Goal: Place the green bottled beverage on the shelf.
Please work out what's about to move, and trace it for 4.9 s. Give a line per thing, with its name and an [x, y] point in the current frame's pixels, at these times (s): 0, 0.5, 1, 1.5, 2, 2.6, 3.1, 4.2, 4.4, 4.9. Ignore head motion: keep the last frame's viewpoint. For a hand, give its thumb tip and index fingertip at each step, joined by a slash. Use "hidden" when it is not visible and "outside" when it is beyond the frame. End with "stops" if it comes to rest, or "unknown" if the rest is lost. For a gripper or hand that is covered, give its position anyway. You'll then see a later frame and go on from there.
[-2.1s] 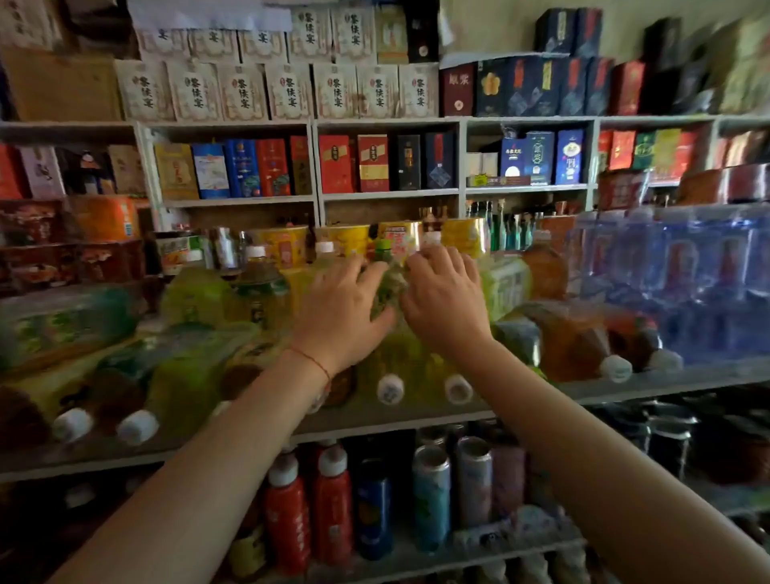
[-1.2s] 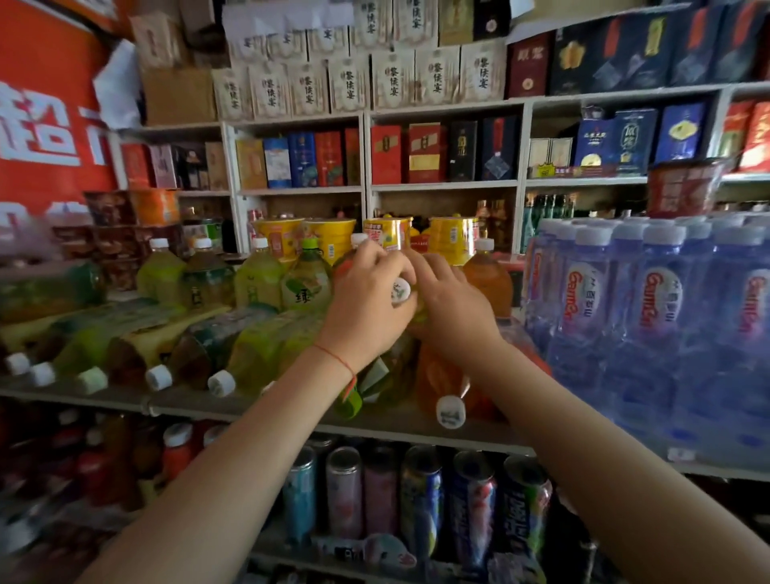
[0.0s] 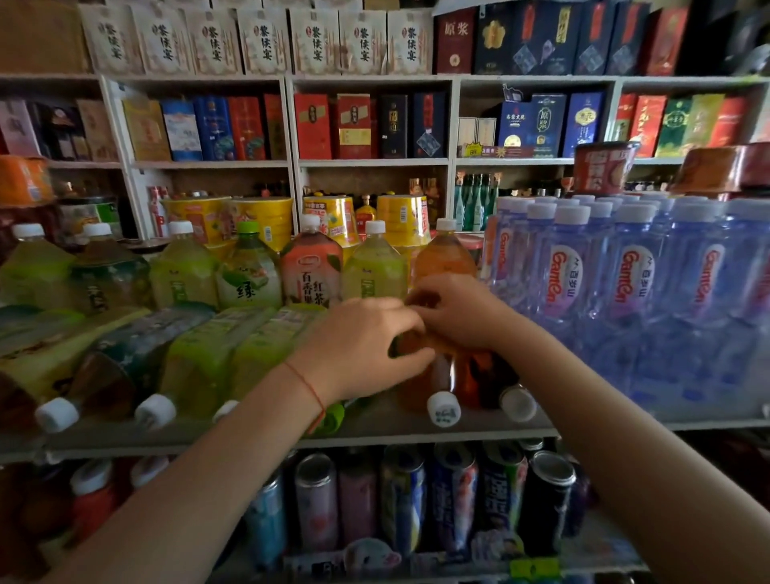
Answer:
orange-brown drink bottle: [436, 373] [432, 353] [439, 349] [419, 319] stops
pink-red labeled tea bottle: [499, 379] [499, 379] [499, 379] [499, 379] [499, 379] [507, 351] [487, 306] [482, 310] stops
green tea bottle with green cap: [337, 403] [337, 403] [337, 403] [337, 403] [337, 403] [337, 403] [337, 403] [337, 403] [343, 352] [339, 321]
left hand: [437, 350]/[424, 327] [425, 413]/[424, 386] [451, 344]/[432, 310] [424, 322]/[426, 239] [496, 388]/[466, 352] [528, 357]/[479, 362] [502, 239]/[481, 248] [316, 319]/[320, 317] [312, 331]/[318, 319] [324, 340]/[324, 321]
right hand: [408, 308]/[408, 307] [467, 351]/[423, 327] [416, 388]/[424, 286] [398, 299]/[419, 252] [476, 298]/[455, 292] [527, 397]/[552, 333] [474, 343]/[478, 289] [323, 430]/[328, 338] [324, 405]/[336, 331] [321, 251]/[353, 224]

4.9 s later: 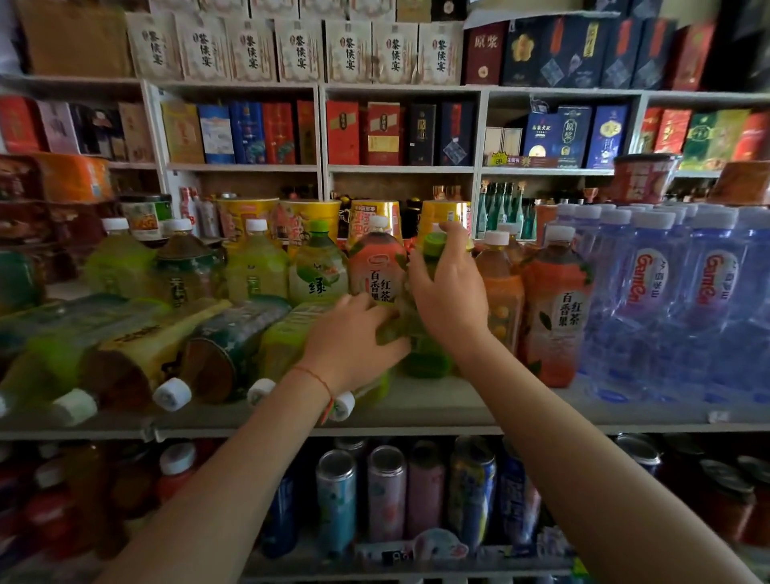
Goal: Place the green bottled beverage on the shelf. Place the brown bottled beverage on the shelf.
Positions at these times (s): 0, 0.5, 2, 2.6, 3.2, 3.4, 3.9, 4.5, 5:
green tea bottle with green cap: [428, 315] [430, 303] [410, 288] stops
light green bottle with white cap: [363, 379] [363, 379] [434, 341] [486, 331] stops
light green bottle with white cap: [286, 343] [286, 343] [286, 343] [286, 343] [285, 347] [302, 331] [360, 320] [378, 290] [378, 290]
left hand: [410, 334]/[402, 317] [389, 318]/[389, 295] [440, 349]/[398, 326] [344, 300]/[344, 311] [262, 329]/[283, 310] [297, 368]/[292, 295] [356, 343]/[330, 289] [249, 301]/[254, 306] [238, 338]/[239, 309]
right hand: [412, 249]/[439, 225] [410, 308]/[410, 279] [405, 266]/[441, 231] [386, 333]/[380, 298] [263, 375]/[291, 316] [285, 282]/[309, 292] [318, 283]/[367, 247] [258, 371]/[264, 315] [214, 399]/[247, 314]

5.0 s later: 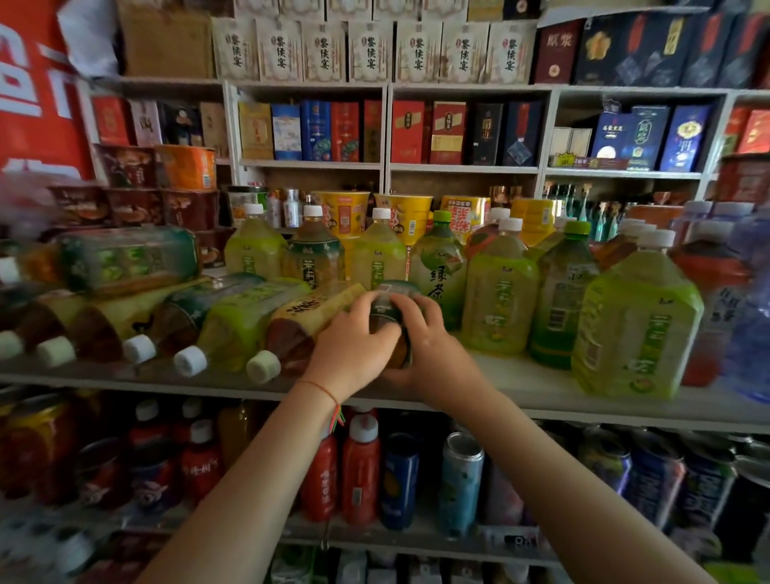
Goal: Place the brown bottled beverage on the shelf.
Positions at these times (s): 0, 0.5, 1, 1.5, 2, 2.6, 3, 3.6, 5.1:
tea bottle with dark green label: [391, 323] [449, 296] [427, 295] [503, 305] [535, 312] stops
yellow-labeled tea bottle: [307, 328] [307, 328] [307, 328] [307, 328] [307, 328] [292, 319] [332, 299] [423, 283] [400, 262]
light green bottle with white cap: [238, 323] [238, 323] [238, 323] [238, 323] [238, 323] [238, 323] [238, 323] [238, 323] [290, 337]
left hand: [396, 316]/[387, 289] [443, 309]/[438, 257] [434, 322]/[398, 266] [518, 361]/[481, 317] [411, 302]/[409, 303] [281, 315]/[300, 286] [325, 335]/[350, 265] [409, 295]/[406, 259] [259, 292]/[272, 287]
right hand: [369, 372]/[393, 294] [463, 264]/[463, 273] [432, 252]/[454, 243] [467, 291]/[529, 244] [421, 322]/[425, 294] [278, 346]/[309, 290] [319, 268]/[352, 254] [396, 253]/[445, 221] [298, 358]/[287, 290]

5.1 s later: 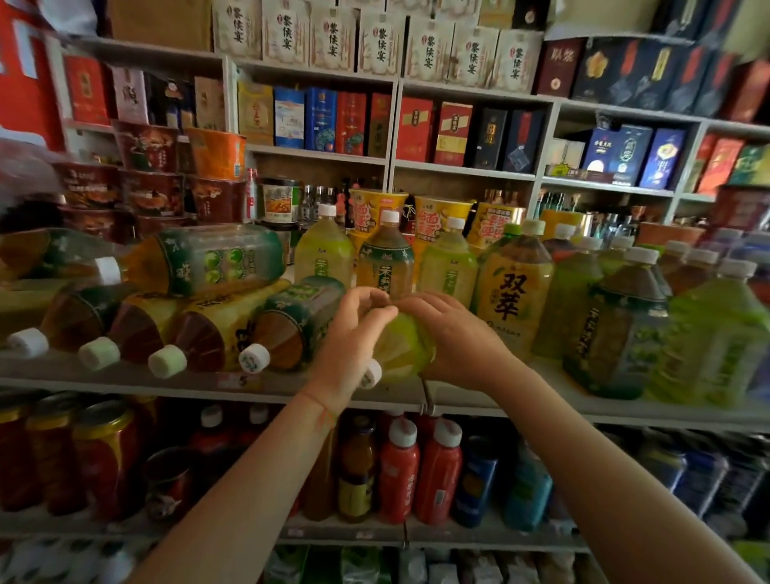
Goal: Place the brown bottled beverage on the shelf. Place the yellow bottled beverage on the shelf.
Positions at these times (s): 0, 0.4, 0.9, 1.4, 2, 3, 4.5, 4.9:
light green bottle with white cap: [397, 347] [477, 319] [544, 324] stops
tea bottle with dark green label: [295, 323] [295, 323] [295, 323] [312, 310] [334, 337] [443, 290] [457, 273] [457, 273]
tea bottle with dark green label: [199, 260] [199, 260] [199, 260] [199, 260] [199, 260] [199, 260] [368, 298] [417, 302]
left hand: [393, 306]/[392, 299] [465, 353]/[452, 302] [488, 336]/[501, 332] [324, 329]/[291, 292] [347, 368]/[349, 298] [413, 330]/[418, 299] [349, 259]/[334, 243] [414, 301]/[409, 300]
right hand: [405, 368]/[391, 300] [465, 311]/[509, 271] [501, 322]/[507, 292] [341, 356]/[339, 312] [366, 356]/[339, 281] [422, 303]/[488, 280] [328, 302]/[399, 258] [399, 299]/[460, 268]

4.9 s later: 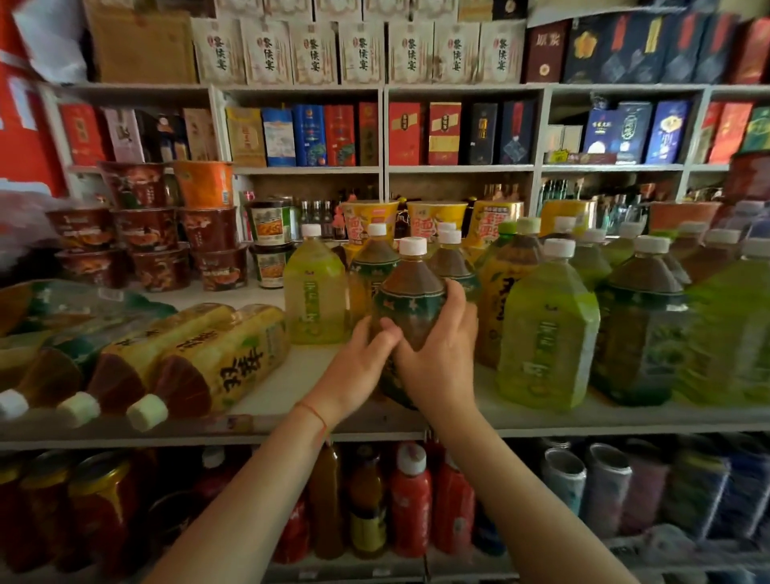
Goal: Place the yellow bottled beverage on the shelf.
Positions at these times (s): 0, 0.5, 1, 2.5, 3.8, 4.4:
yellow-labeled tea bottle: [217, 364] [217, 364] [209, 351] [364, 303] stops
yellow-labeled tea bottle: [147, 359] [147, 359] [147, 359] [179, 363] [212, 306] [266, 299]
left hand: [403, 322]/[401, 319] [270, 331]/[262, 326] [166, 350]/[201, 332] [206, 303]/[214, 307] [227, 343]/[210, 276] [264, 304]/[266, 266]
right hand: [387, 321]/[450, 280] [300, 355]/[304, 343] [140, 415]/[198, 338] [249, 291]/[255, 248] [189, 260]/[228, 270] [225, 268]/[277, 231]

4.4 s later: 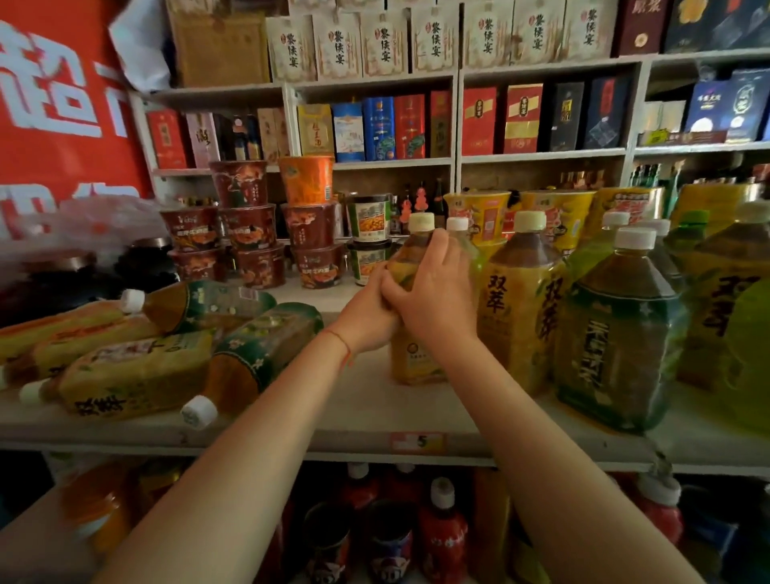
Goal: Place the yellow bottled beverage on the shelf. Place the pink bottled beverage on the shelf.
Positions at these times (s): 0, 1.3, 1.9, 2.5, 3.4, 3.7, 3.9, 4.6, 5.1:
tea bottle with dark green label: [255, 359] [266, 335] [343, 320] [354, 319] stops
tea bottle with dark green label: [202, 308] [202, 308] [202, 308] [195, 297] [219, 298] stops
yellow-labeled tea bottle: [130, 376] [130, 376] [130, 376] [130, 376] [130, 376] [130, 382] [116, 370] [247, 312] [264, 311]
yellow-labeled tea bottle: [75, 349] [75, 349] [75, 349] [75, 349] [75, 349] [75, 349] [75, 349] [75, 349] [129, 347]
left hand: [422, 307]/[412, 265] [249, 383]/[256, 317] [278, 331]/[285, 332] [185, 277]/[169, 277] [158, 325]/[184, 332] [100, 331]/[120, 350] [60, 321]/[79, 345] [229, 366]/[233, 314] [97, 340]/[99, 321]
right hand: [385, 268]/[436, 227] [249, 377]/[270, 298] [325, 324]/[336, 278] [183, 329]/[201, 268] [111, 343]/[159, 319] [65, 421]/[122, 337] [74, 396]/[130, 326] [208, 309]/[279, 275] [112, 346]/[121, 330]

